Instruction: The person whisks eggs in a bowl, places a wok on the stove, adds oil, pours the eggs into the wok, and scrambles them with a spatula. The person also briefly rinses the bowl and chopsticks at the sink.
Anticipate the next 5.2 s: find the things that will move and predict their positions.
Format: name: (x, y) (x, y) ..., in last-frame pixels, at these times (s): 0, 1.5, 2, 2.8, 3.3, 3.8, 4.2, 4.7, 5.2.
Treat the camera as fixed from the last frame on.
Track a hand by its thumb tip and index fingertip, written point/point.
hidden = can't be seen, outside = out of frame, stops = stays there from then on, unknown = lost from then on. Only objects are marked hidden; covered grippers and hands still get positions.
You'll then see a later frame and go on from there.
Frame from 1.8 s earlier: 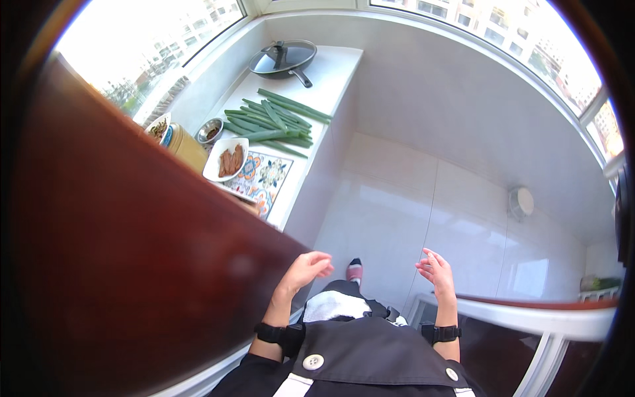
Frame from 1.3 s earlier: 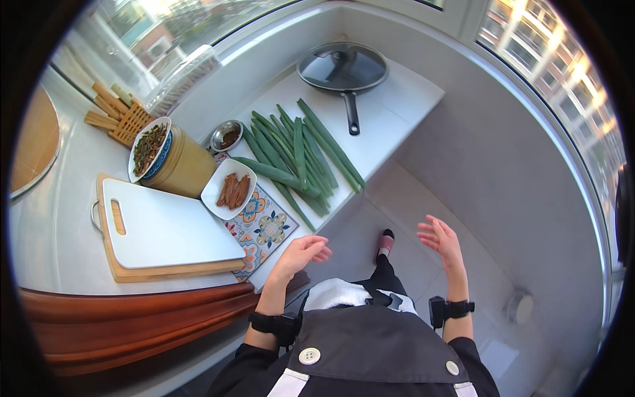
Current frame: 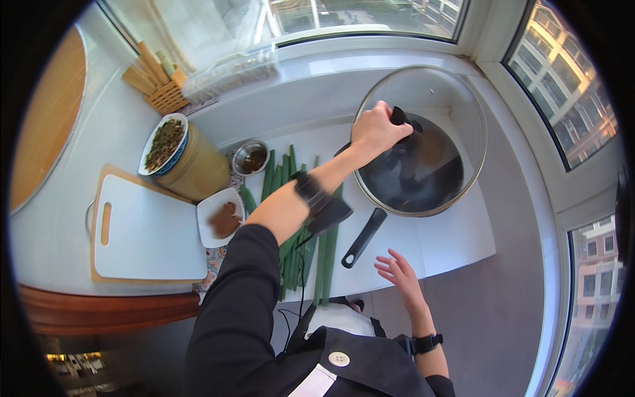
black wok: (411, 167) (469, 247) (464, 244) (457, 234) (414, 225) (268, 308) (142, 347) (98, 324) (81, 303)
glass lid with black knob: (419, 141) (348, 104) (351, 102) (344, 99) (344, 99) (344, 99) (344, 99) hidden hidden
small steel bowl: (250, 158) (250, 158) (250, 158) (250, 150) (217, 282) outside outside (135, 384) (103, 369)
left hand: (404, 127)/(386, 118) (360, 132)/(350, 129) (357, 134)/(344, 125) (252, 166)/(250, 171) (224, 291)/(224, 299) outside outside (155, 391)/(158, 395) (116, 378)/(119, 382)
right hand: (393, 259)/(387, 250) (442, 344)/(436, 350) (438, 340)/(433, 346) (441, 334)/(437, 340) (450, 341)/(453, 342) (369, 381)/(378, 370) (181, 381)/(188, 378) (111, 338)/(113, 334) (85, 314)/(85, 312)

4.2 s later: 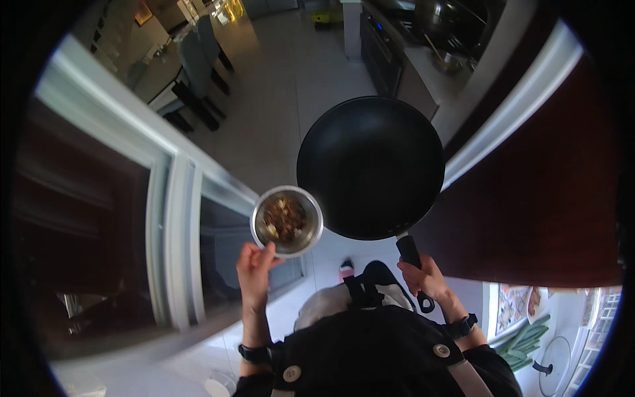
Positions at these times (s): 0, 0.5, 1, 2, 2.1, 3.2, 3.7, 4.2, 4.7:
black wok: (371, 168) (335, 76) (328, 42) outside outside outside (360, 16) (344, 35) (361, 52)
small steel bowl: (287, 221) (282, 120) (251, 54) outside outside outside stops
larger steel mixing bowl: (446, 62) (446, 62) (446, 62) (446, 62) (446, 62) (446, 62) (446, 62) (446, 62) (456, 83)
pair of wooden chopsticks: (434, 49) (434, 49) (434, 49) (434, 49) (434, 49) (434, 49) (434, 49) (434, 49) (446, 79)
left hand: (272, 249)/(269, 256) (271, 154)/(266, 159) (240, 75)/(236, 79) (284, 8)/(282, 9) (285, 7)/(283, 9) outside/(339, 4) (350, 3)/(349, 7) (393, 30)/(392, 35) (455, 85)/(452, 95)
right hand: (403, 267)/(407, 274) (351, 103)/(359, 109) (334, 47)/(338, 50) outside outside outside (320, 2)/(318, 7) (314, 20)/(309, 22) (327, 30)/(323, 33)

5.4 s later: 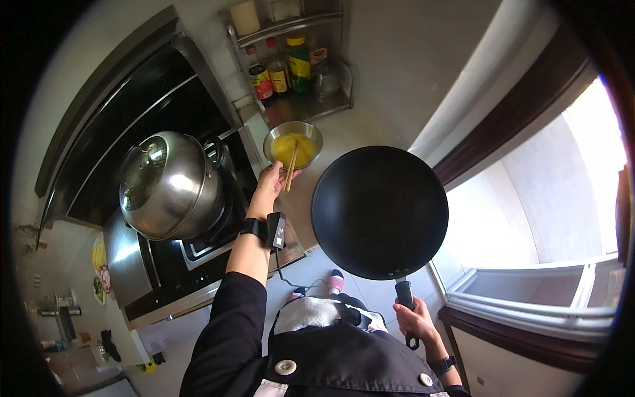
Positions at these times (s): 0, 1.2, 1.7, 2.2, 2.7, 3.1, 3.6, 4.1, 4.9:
black wok: (380, 212) (359, 188) (359, 188) (359, 188) (359, 188) (359, 188) (359, 188) (359, 188) (401, 221)
steel steamer pot with domed lid: (171, 186) (171, 186) (171, 186) (172, 193) (109, 230) (99, 242) stops
left hand: (281, 160)/(285, 163) (181, 271)/(194, 267) (125, 228)/(134, 221) (134, 212)/(140, 211) (90, 250)/(95, 248) (86, 268)/(89, 264) (91, 268)/(96, 265) (135, 334)/(138, 329) (207, 289)/(188, 277)
right hand: (395, 306)/(399, 307) (420, 253)/(416, 245) (240, 181)/(244, 172) (239, 172)/(239, 168) (141, 210)/(146, 200) (120, 221)/(120, 214) (124, 219)/(126, 208) (414, 260)/(432, 258) (442, 310)/(440, 321)

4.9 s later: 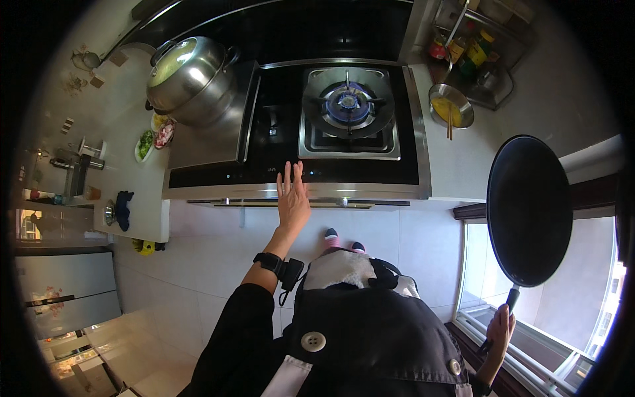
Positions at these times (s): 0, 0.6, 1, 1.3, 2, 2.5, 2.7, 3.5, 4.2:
black wok: (529, 210) (398, 105) (349, 94) (345, 91) (353, 85) stops
small steel bowl: (109, 212) (109, 212) (109, 212) (109, 212) (109, 212) (114, 214) (114, 214) (264, 252) (500, 222)
left hand: (305, 187)/(297, 164) (255, 224)/(239, 200) (231, 286)/(213, 273) (244, 300)/(223, 290) (182, 260)/(169, 255) (125, 220)/(124, 221) (122, 222)/(123, 221) (245, 245)/(245, 242) (426, 217)/(426, 197)
right hand: (506, 303)/(499, 312) (432, 217)/(434, 228) (379, 172)/(385, 184) (374, 161)/(379, 172) (404, 147)/(392, 157) (458, 275)/(448, 272) (424, 265)/(417, 265) (337, 275)/(336, 259) (487, 252)/(485, 252)

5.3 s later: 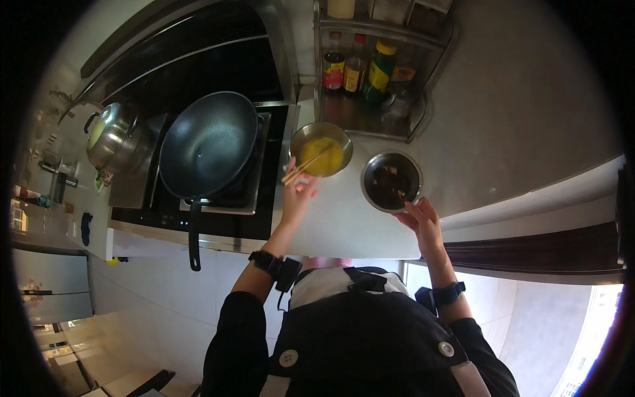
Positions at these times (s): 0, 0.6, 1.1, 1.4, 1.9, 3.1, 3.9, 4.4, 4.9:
small steel bowl: (391, 182) (339, 139) (346, 155) (337, 224) (313, 217) stops
larger steel mixing bowl: (320, 149) (320, 149) (320, 149) (320, 149) (320, 159) (317, 187) (305, 192) stops
pair of wooden chopsticks: (306, 165) (284, 184) (301, 177) (302, 218) (282, 221) (266, 252) (272, 252) (265, 244) (281, 240)
left hand: (317, 182)/(299, 163) (292, 181)/(292, 175) (307, 180)/(311, 167) (302, 214)/(309, 211) (283, 222)/(288, 215) (266, 248)/(270, 240) (285, 244)/(289, 235) (278, 233)/(279, 221) (290, 236)/(295, 227)
right hand: (409, 203)/(409, 204) (360, 157)/(368, 159) (369, 172)/(369, 178) (363, 226)/(366, 229) (345, 170)/(347, 175) (352, 199)/(359, 200) (345, 200)/(341, 180) stops

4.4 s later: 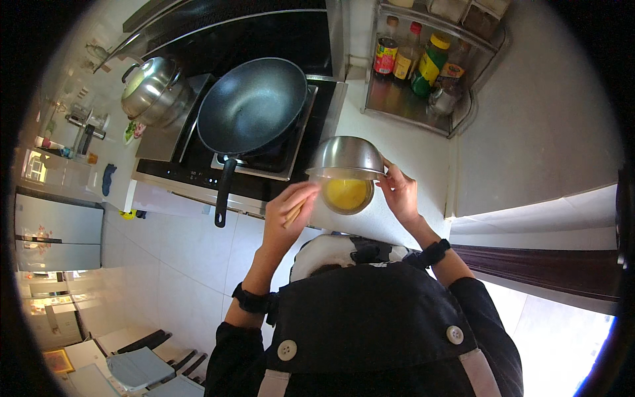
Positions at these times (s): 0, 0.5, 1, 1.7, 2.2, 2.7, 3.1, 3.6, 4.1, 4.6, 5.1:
small steel bowl: (348, 194) (348, 194) (348, 194) (348, 194) (348, 194) (348, 194) (348, 194) (345, 187) (346, 186) (345, 182) (345, 180)
larger steel mixing bowl: (346, 160) (347, 162) (350, 160) (348, 160) (352, 155) (399, 149) (404, 150) stops
pair of wooden chopsticks: (303, 204) (319, 205) (323, 206) (319, 210) (314, 202) (315, 195) (313, 202) (299, 201) (302, 202) (305, 195) (312, 188)
left hand: (314, 199)/(318, 188) (326, 204)/(333, 196) (330, 210)/(335, 200) (325, 211)/(330, 203) (316, 201)/(321, 194) (315, 193)/(320, 190) (312, 196)/(317, 192) (303, 195)/(308, 191) (309, 195)/(313, 193) (303, 187)/(305, 184) (308, 184)/(313, 180)
right hand: (381, 177)/(382, 156) (382, 179)/(381, 158) (385, 179)/(389, 174) (383, 176)/(382, 155) (385, 171)/(389, 169) (408, 173)/(409, 177) (381, 206)/(378, 198) (363, 201)/(368, 196) (365, 197)/(365, 196) (365, 196)/(368, 181) (366, 195)/(369, 180)

